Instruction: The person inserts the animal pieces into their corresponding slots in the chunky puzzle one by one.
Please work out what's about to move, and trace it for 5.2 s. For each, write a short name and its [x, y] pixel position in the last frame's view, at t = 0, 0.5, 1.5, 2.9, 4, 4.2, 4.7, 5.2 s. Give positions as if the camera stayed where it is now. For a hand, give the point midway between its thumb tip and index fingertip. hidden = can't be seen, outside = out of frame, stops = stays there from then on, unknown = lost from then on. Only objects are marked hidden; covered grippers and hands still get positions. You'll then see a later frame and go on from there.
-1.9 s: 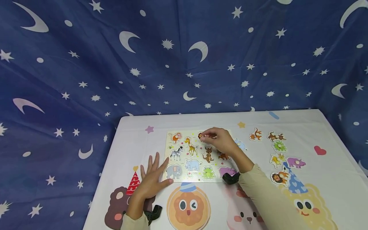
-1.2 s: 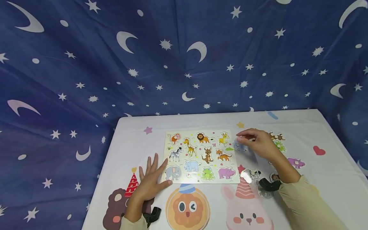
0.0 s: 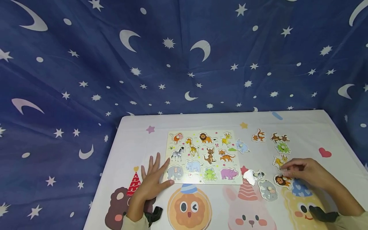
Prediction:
lion puzzle piece: [283, 181] [283, 181] [279, 177] [273, 163] [242, 151] [236, 149] [223, 145] [213, 140]
right hand: [281, 170] [282, 178] [279, 176] [271, 163] [242, 151] [236, 149] [223, 145] [213, 141]

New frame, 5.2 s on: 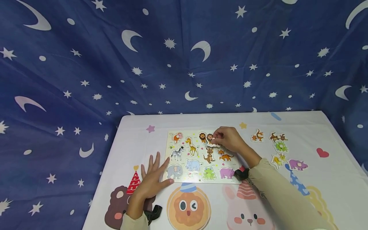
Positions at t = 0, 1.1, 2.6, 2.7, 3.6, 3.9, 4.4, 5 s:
lion puzzle piece: [213, 140] [205, 138] stops
right hand: [212, 141] [204, 138] [204, 138] [205, 138] [205, 138] [206, 137] [222, 133] [255, 138]

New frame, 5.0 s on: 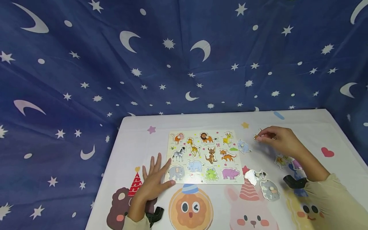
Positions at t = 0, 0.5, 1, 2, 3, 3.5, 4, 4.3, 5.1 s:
small yellow animal puzzle piece: [282, 161] [282, 161] [281, 161] [281, 161] [279, 161] [270, 156] [254, 150] [246, 148] [230, 141]
right hand: [257, 138] [276, 147] [279, 157] [280, 161] [278, 160] [270, 155] [254, 150] [246, 147] [231, 141]

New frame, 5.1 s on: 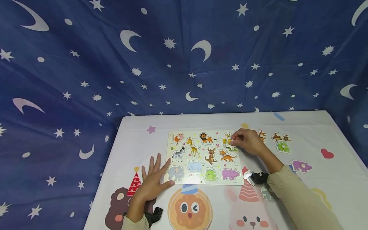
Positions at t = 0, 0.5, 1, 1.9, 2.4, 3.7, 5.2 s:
right hand: [231, 142] [227, 141] [226, 140] [226, 140] [226, 141] [226, 141] [247, 135]

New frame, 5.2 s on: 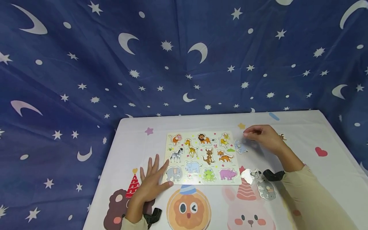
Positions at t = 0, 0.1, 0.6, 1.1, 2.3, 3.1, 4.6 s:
zebra puzzle piece: [250, 175] [250, 175] [250, 175] [250, 175] [250, 174] [253, 168] [252, 163]
right hand: [243, 134] [246, 135] [258, 143] [256, 157] [251, 173] [252, 165] [250, 160]

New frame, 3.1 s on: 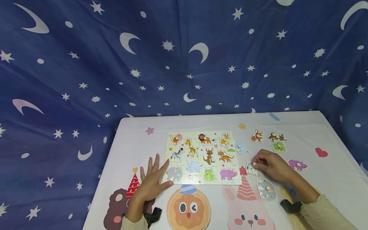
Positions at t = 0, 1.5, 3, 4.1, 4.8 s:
zebra puzzle piece: [253, 169] [252, 164] [200, 154] [177, 157] [176, 157]
right hand: [252, 165] [250, 160] [199, 151] [177, 153] [175, 154]

